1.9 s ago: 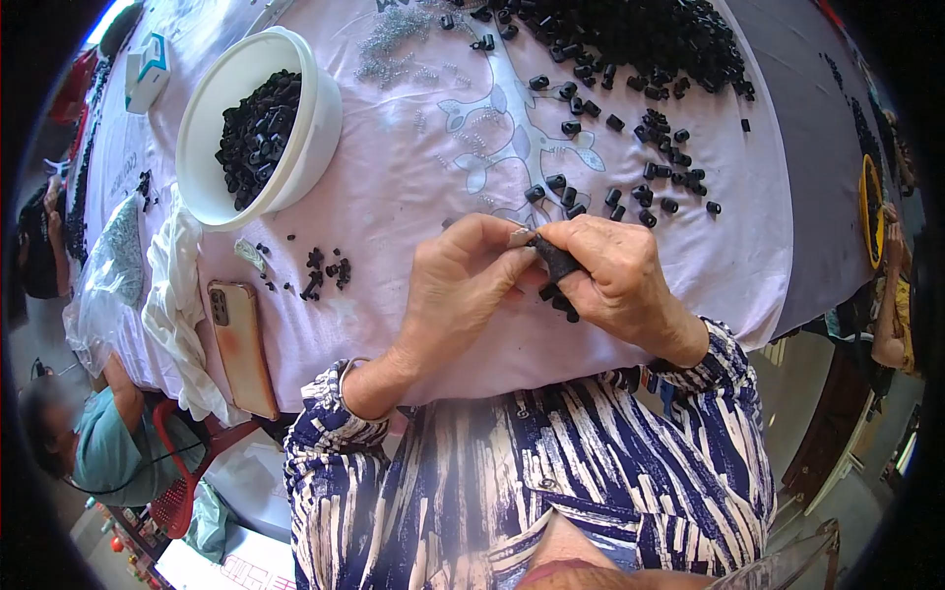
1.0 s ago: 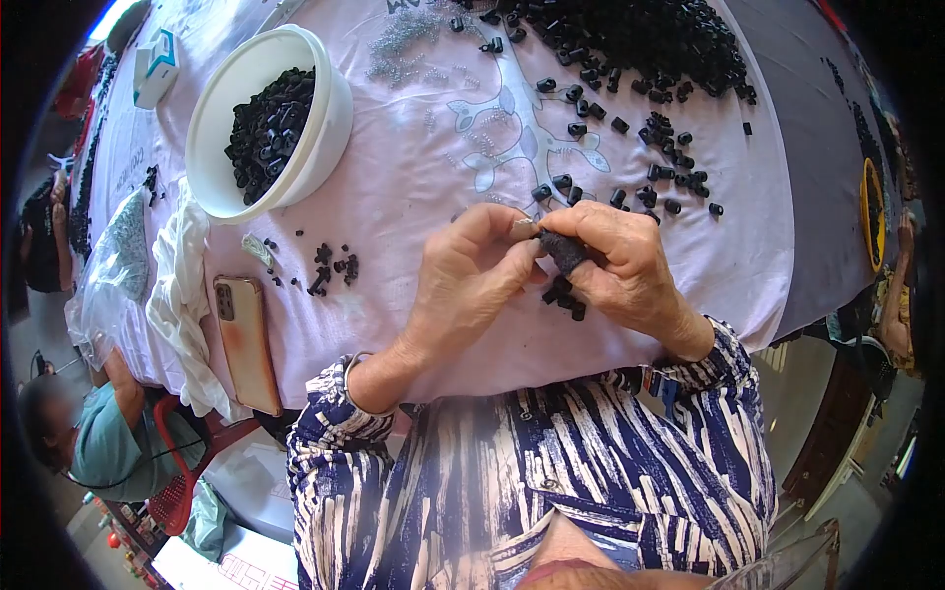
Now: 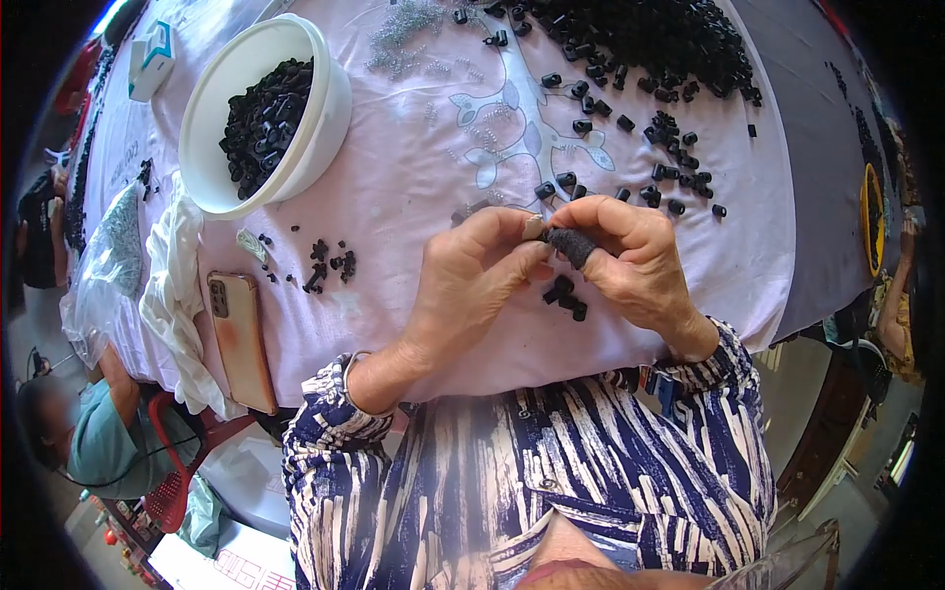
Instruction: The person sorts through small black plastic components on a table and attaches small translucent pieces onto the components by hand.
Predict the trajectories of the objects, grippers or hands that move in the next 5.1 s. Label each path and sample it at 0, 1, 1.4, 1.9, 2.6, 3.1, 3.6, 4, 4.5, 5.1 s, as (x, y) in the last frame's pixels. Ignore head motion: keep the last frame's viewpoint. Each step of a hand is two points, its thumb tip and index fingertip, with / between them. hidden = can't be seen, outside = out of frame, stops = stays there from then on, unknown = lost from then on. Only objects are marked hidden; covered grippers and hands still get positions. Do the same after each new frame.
small black plastic component: (545, 235) (540, 230) (538, 230) (542, 225) (540, 214) (537, 215) (528, 213) (526, 213) (530, 216) (535, 220)
left hand: (542, 247)/(539, 232) (536, 240)/(533, 226) (534, 240)/(533, 228) (540, 238)/(536, 226) (534, 222)/(537, 227) (531, 220)/(535, 225) (523, 221)/(516, 229) (524, 221)/(519, 224) (517, 230)/(501, 199) (526, 237)/(524, 231)
right hand: (571, 245)/(556, 227) (565, 237)/(553, 217) (575, 252)/(554, 218) (576, 261)/(551, 213) (545, 263)/(547, 194) (545, 259)/(546, 194) (540, 259)/(541, 199) (530, 264)/(534, 200) (538, 253)/(536, 208) (539, 256)/(545, 202)

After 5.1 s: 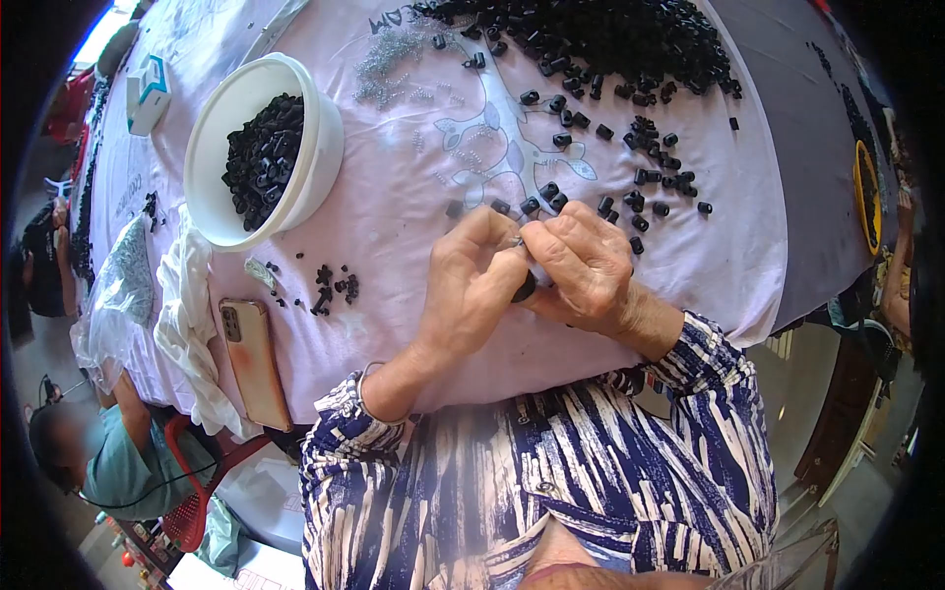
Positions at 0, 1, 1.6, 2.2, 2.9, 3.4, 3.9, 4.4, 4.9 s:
small black plastic component: (520, 242) (532, 246) (531, 241) (517, 241) (521, 244) (517, 244) (512, 244) (534, 270) (418, 215)
left hand: (512, 258)/(511, 251) (509, 242)/(524, 232) (522, 254)/(532, 253) (517, 251)/(521, 254) (514, 255)/(507, 251) (512, 257)/(496, 227) (514, 255)/(508, 259) (507, 292)/(499, 289) (420, 226)/(398, 213)
right hand: (526, 275)/(526, 226) (520, 279)/(545, 222) (523, 281)/(537, 221) (520, 275)/(525, 219) (528, 284)/(527, 219) (520, 282)/(521, 240) (529, 275)/(524, 217) (542, 268)/(494, 211) (552, 237)/(524, 204)

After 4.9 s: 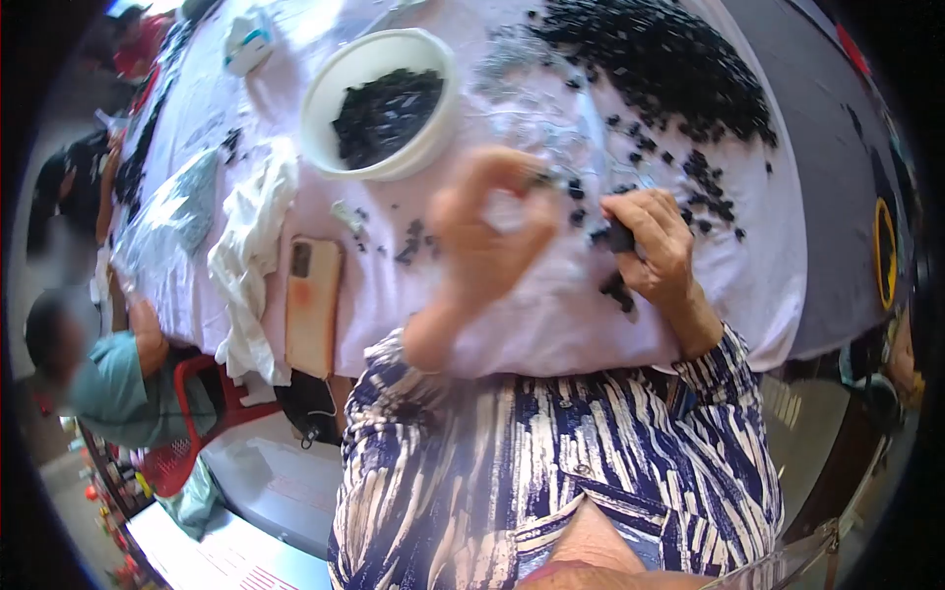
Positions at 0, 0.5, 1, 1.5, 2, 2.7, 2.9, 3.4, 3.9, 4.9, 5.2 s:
small black plastic component: (543, 180) (351, 107) (378, 110) hidden hidden hidden hidden hidden hidden hidden hidden
left hand: (541, 190)/(530, 173) (359, 111)/(341, 117) (384, 117)/(367, 112) (555, 198)/(549, 173) (554, 197)/(541, 179) (579, 193)/(574, 179) (576, 192)/(577, 181) (581, 204)/(580, 174) (587, 212)/(589, 190) (600, 219)/(594, 201) (600, 224)/(598, 206)
right hand: (624, 235)/(610, 200) (603, 240)/(584, 197) (613, 245)/(600, 211) (608, 260)/(594, 228) (636, 230)/(630, 194) (703, 225)/(700, 207) (692, 226)/(687, 205) (607, 209)/(599, 183) (609, 212)/(603, 198) (628, 207)/(624, 202) (622, 213)/(615, 208)

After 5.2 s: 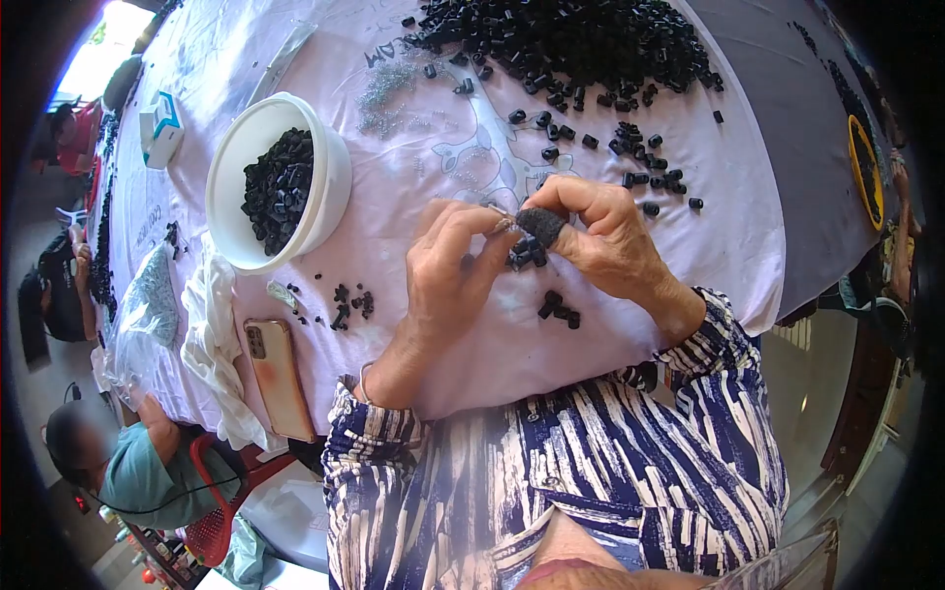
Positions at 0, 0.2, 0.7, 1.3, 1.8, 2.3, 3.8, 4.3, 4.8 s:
left hand: (512, 238)/(500, 223) (508, 237)/(499, 227) (490, 224)/(490, 238) (496, 225)/(496, 228) (497, 232)/(481, 214) (505, 242)/(499, 230) (533, 273)/(530, 250) stops
right hand: (527, 224)/(521, 219) (529, 227)/(519, 224) (552, 208)/(541, 190) (539, 232)/(525, 207) (541, 232)/(531, 208) (540, 244)/(523, 223) (603, 128)/(583, 101) (593, 120)/(577, 100) (621, 242)/(610, 214)

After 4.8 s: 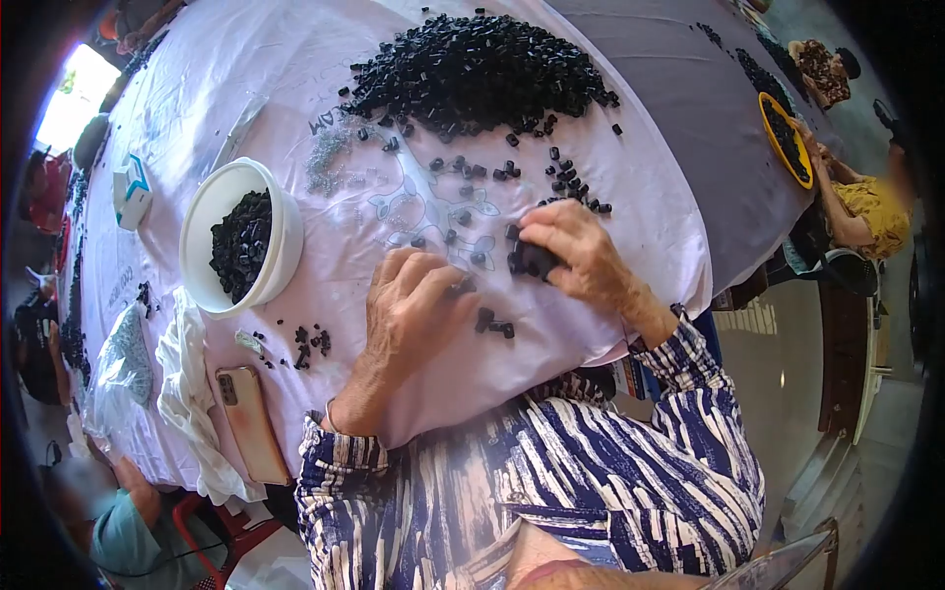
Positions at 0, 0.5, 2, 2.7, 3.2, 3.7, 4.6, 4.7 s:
left hand: (464, 296)/(457, 278) (529, 336)/(529, 297) (520, 328)/(520, 306) (489, 301)/(486, 284) (475, 292)/(476, 278) (476, 288)/(472, 275) (475, 292)/(465, 277) (473, 291)/(463, 276)
right hand: (546, 258)/(530, 234) (518, 251)/(507, 193) (490, 194)/(475, 179) (516, 299)/(496, 273) (528, 266)/(508, 242) (510, 210)/(484, 193) (499, 279)/(484, 260) (499, 281)/(480, 261)

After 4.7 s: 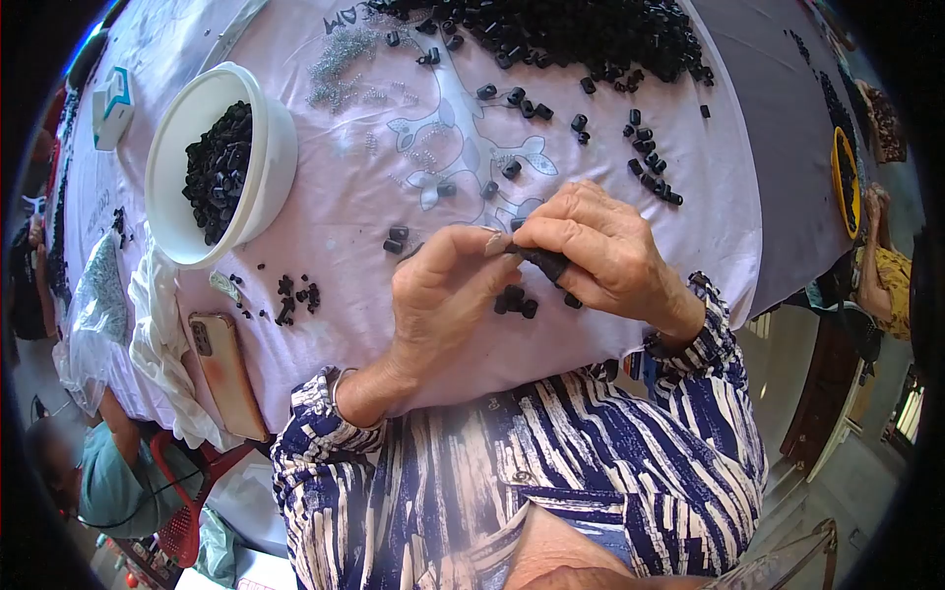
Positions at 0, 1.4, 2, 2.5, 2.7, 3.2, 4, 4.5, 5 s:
small black plastic component: (511, 248) (527, 260) (523, 252) (522, 257) (522, 257) (519, 251) (515, 254) (510, 247) (517, 235)
small black plastic insert: hidden hidden (543, 242) (532, 256) (530, 256) (526, 250) (521, 253) (514, 247) (520, 235)
left hand: (508, 262)/(499, 241) (519, 269)/(515, 251) (513, 261)/(511, 246) (518, 269)/(513, 253) (516, 270)/(513, 252) (515, 264)/(507, 249) (513, 267)/(506, 258) (506, 255)/(498, 252) (510, 242)/(505, 238)
right hand: (543, 257)/(530, 233) (606, 163)/(594, 136) (557, 244)/(545, 233) (552, 259)/(541, 243) (550, 261)/(539, 239) (560, 258)/(535, 236) (550, 262)/(530, 241) (553, 271)/(522, 234) (528, 281)/(533, 240)

